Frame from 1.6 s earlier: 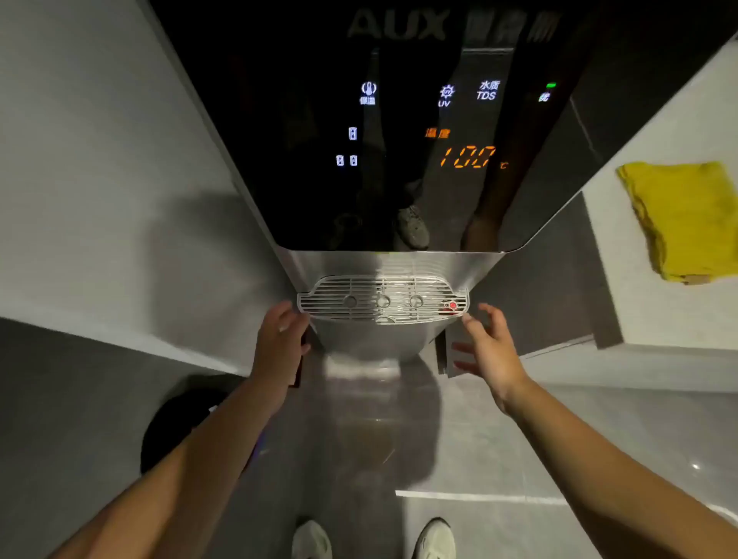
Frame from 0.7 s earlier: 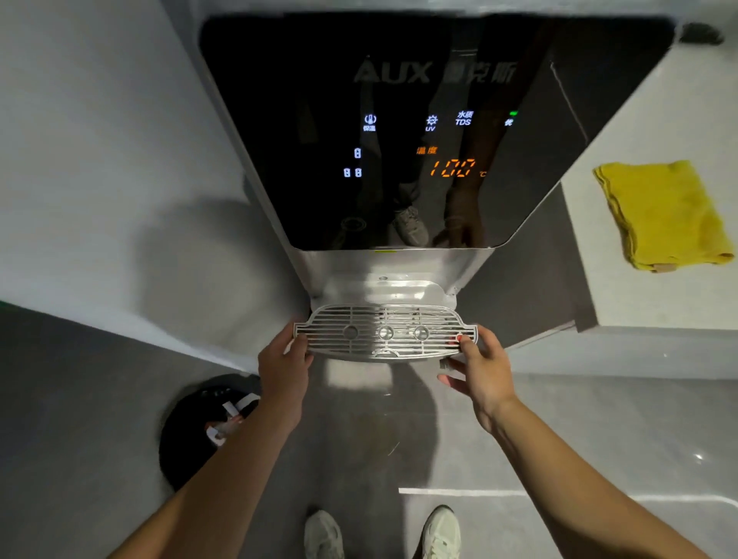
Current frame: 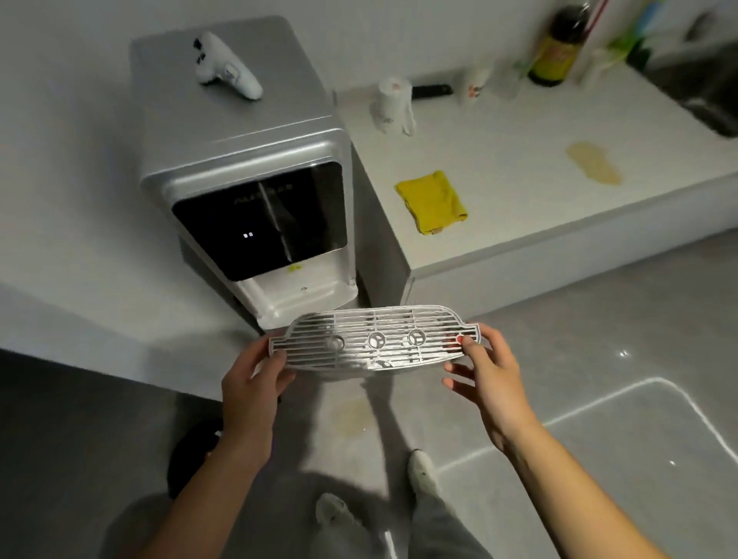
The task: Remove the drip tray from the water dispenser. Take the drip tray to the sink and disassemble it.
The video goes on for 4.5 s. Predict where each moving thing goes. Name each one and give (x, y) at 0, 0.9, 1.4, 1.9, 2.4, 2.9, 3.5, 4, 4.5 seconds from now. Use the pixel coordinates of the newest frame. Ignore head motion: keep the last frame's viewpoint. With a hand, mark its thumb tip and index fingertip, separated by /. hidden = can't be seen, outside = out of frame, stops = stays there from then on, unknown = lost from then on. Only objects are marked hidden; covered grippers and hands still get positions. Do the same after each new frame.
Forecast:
gray drip tray base: (376, 348) outside outside outside outside outside outside outside outside
slotted drip tray grid: (376, 339) outside outside outside outside outside outside outside outside
left hand: (278, 350)/(285, 333) (694, 313)/(705, 300) outside outside outside outside outside outside outside
right hand: (464, 340)/(460, 329) outside outside outside outside outside outside outside outside

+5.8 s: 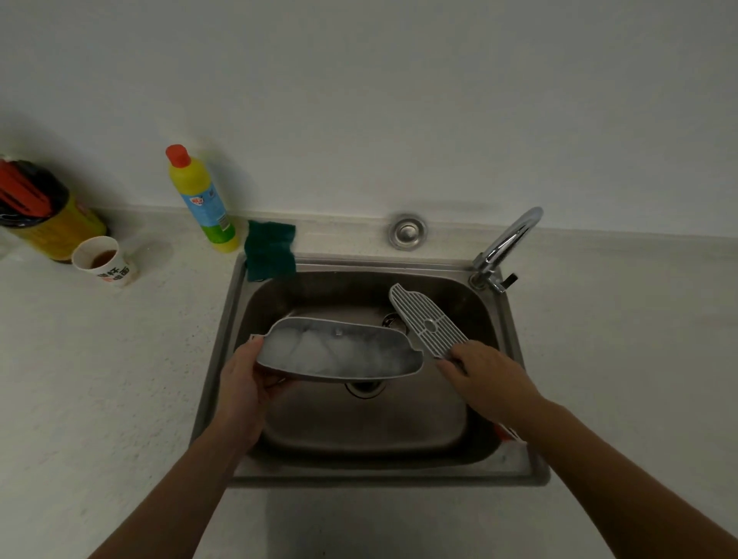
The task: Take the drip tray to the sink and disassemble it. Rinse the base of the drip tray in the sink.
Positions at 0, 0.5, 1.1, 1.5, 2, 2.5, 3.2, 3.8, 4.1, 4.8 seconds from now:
gray drip tray base: (339, 350) (362, 357) (413, 361) (415, 356) (388, 356) (392, 333) (400, 320) (418, 313) (440, 314) (400, 305)
slotted drip tray grid: (454, 353) (494, 363) (561, 377) (582, 385) (593, 382) (557, 363) stops
left hand: (262, 341)/(279, 335) (309, 343)/(310, 342) (419, 397)/(403, 342) (407, 379)/(386, 336) (317, 364)/(317, 357) (318, 345)/(328, 340) (321, 331)/(335, 325) (330, 319)/(347, 317) (353, 322)/(365, 328) (327, 282)/(326, 292)
right hand: (438, 362)/(446, 371) (459, 368)/(472, 381) (512, 379)/(529, 394) (537, 393)/(559, 410) (535, 365)/(551, 363) (503, 276)/(516, 278) (493, 286)/(503, 280) (506, 280)/(486, 312) (529, 278)/(512, 310) (478, 308)/(461, 328)

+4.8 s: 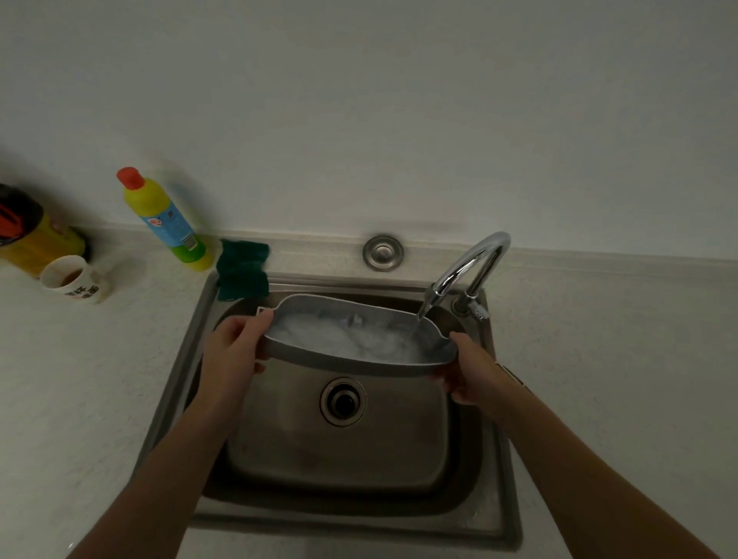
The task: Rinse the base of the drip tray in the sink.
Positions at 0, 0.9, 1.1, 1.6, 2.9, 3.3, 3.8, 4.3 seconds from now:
gray drip tray base: (357, 335) (372, 338) (396, 351) (390, 365) (365, 348) (350, 355) (309, 360) (302, 349)
slotted drip tray grid: (513, 418) (513, 418) (513, 418) (513, 418) (513, 418) (513, 418) (513, 418) (528, 434)
left hand: (264, 313)/(271, 321) (273, 355)/(286, 352) (309, 371)/(320, 378) (313, 379)/(329, 392) (281, 380)/(284, 361) (262, 356)/(275, 349) (302, 411)/(284, 349) (263, 382)/(241, 354)
right hand: (451, 339)/(434, 360) (466, 298)/(452, 313) (478, 299)/(467, 322) (452, 317)/(465, 337) (454, 337)/(450, 309) (442, 340)/(433, 340) (485, 313)/(475, 310) (469, 391)/(494, 353)

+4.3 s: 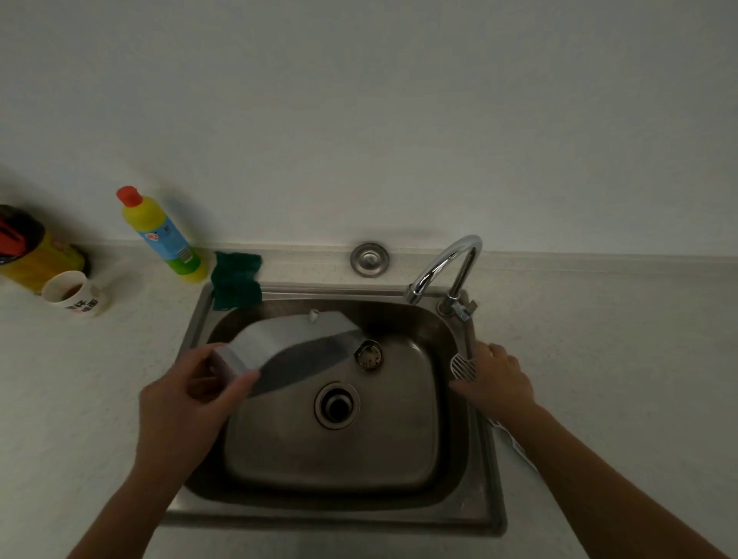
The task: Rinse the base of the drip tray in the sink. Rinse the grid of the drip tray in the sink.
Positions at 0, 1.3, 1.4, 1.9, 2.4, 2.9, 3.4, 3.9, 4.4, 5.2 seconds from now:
gray drip tray base: (291, 349) (152, 356) (153, 356) (136, 359) stops
slotted drip tray grid: (498, 417) (263, 398) (258, 395) (272, 405) (366, 378) (387, 352) (376, 337) (368, 317) (350, 307) (330, 326)
left hand: (253, 377)/(233, 353) (41, 413)/(64, 424) (40, 414)/(60, 426) (193, 365)/(209, 374) (305, 369)/(318, 370) (307, 358)/(321, 359) (303, 349)/(318, 349) (300, 338)/(316, 335) (281, 340)/(293, 328) (265, 353)/(271, 350)
right hand: (451, 385)/(475, 350) (307, 414)/(317, 343) (306, 412)/(315, 342) (301, 422)/(303, 351) (387, 366)/(398, 338) (467, 308)/(474, 323) (465, 334)/(470, 329) (451, 326)/(446, 353) (440, 314)/(424, 325) (420, 329)/(414, 326)

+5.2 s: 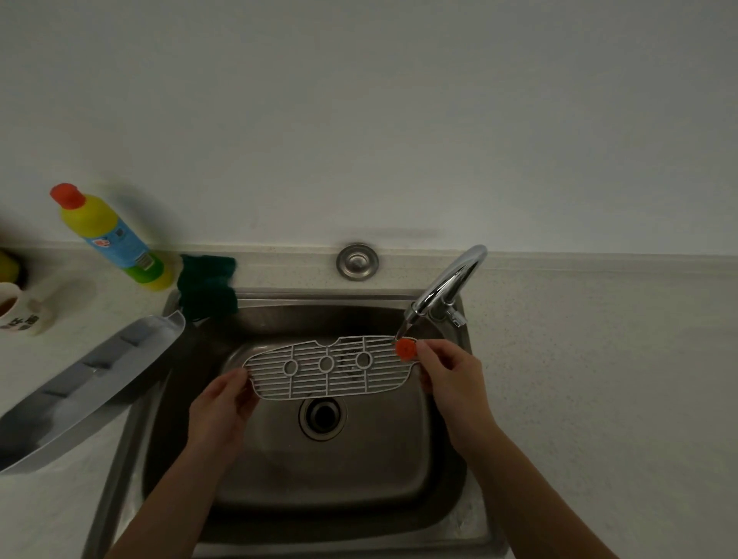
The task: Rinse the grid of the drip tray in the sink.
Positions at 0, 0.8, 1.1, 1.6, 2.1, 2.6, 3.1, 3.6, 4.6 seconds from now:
slotted drip tray grid: (327, 367) (383, 353) (398, 351) (435, 356) (395, 349) (336, 360) (339, 352) (353, 364) (360, 364)
left hand: (245, 375)/(251, 370) (297, 351)/(302, 342) (306, 355)/(311, 341) (362, 385)/(370, 373) (300, 340)/(304, 325) (241, 397)/(243, 382) (231, 365)/(235, 347) (239, 370)/(254, 356) (263, 379)/(272, 369)
right hand: (420, 347)/(413, 344) (471, 362)/(469, 356) (488, 364)/(502, 342) (517, 342)/(519, 321) (490, 375)/(493, 357) (432, 332)/(429, 320) (437, 360)/(435, 351) (457, 347)/(453, 343) (459, 349)/(453, 341)

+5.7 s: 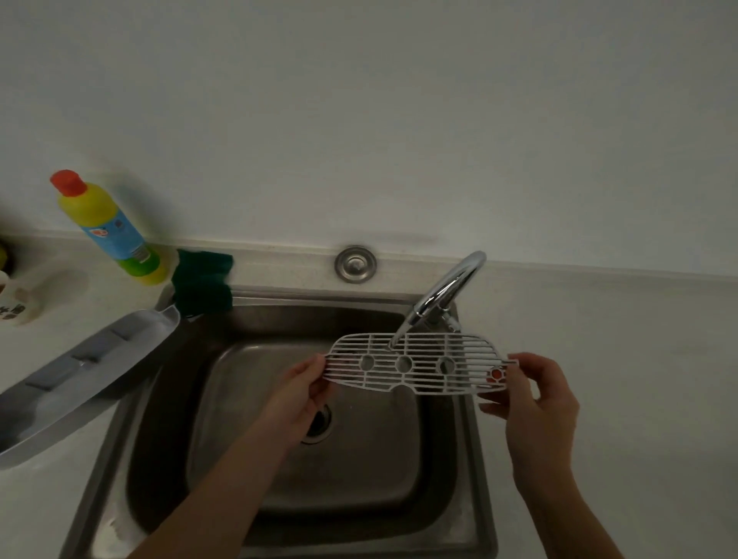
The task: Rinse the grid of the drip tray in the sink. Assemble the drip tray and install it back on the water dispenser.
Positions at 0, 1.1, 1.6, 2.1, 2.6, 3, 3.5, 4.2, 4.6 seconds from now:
gray drip tray base: (81, 382) (81, 382) (81, 382) (81, 382) (81, 382) (81, 382) (81, 382) (83, 395) (43, 497)
slotted drip tray grid: (409, 363) (308, 381) (276, 422) (110, 397) (87, 379) (91, 376) (91, 374) (92, 384) (60, 483)
chrome faucet handle: (451, 323) (466, 323) (469, 335) hidden hidden hidden hidden hidden hidden
left hand: (324, 363)/(335, 359) (208, 411)/(208, 396) (141, 513)/(152, 490) (10, 504)/outside (5, 469)/outside outside outside outside outside
right hand: (512, 367)/(508, 359) (427, 351)/(432, 328) (362, 420)/(361, 371) (195, 373)/(195, 335) (159, 347)/(155, 315) (163, 347)/(158, 311) (135, 326)/(165, 294) (142, 341)/(170, 333) (156, 430)/(169, 419)

